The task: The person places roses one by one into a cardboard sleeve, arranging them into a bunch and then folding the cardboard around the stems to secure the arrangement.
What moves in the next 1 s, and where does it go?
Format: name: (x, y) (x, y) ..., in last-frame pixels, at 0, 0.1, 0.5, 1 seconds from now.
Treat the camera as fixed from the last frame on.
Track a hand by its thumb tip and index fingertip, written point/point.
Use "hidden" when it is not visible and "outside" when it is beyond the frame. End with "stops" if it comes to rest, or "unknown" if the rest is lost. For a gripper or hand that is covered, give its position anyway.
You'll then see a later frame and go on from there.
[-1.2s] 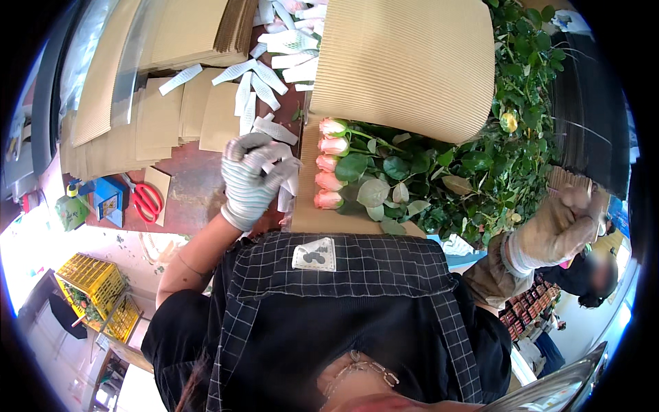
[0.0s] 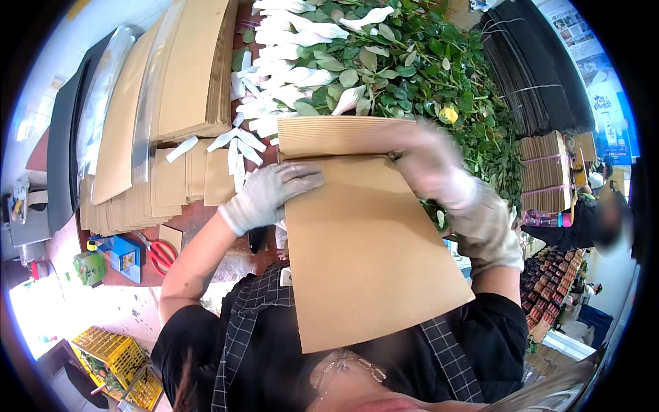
large corrugated cardboard wrapping sheet: (360, 221) (354, 222) (339, 199) (318, 169)
left hand: (299, 209)/(314, 190) (301, 200)/(318, 188) (234, 189)/(219, 167) (227, 183)/(202, 159)
right hand: (406, 170)/(374, 133) (321, 206)/(302, 166) (312, 227)/(299, 185) (303, 218)/(289, 176)

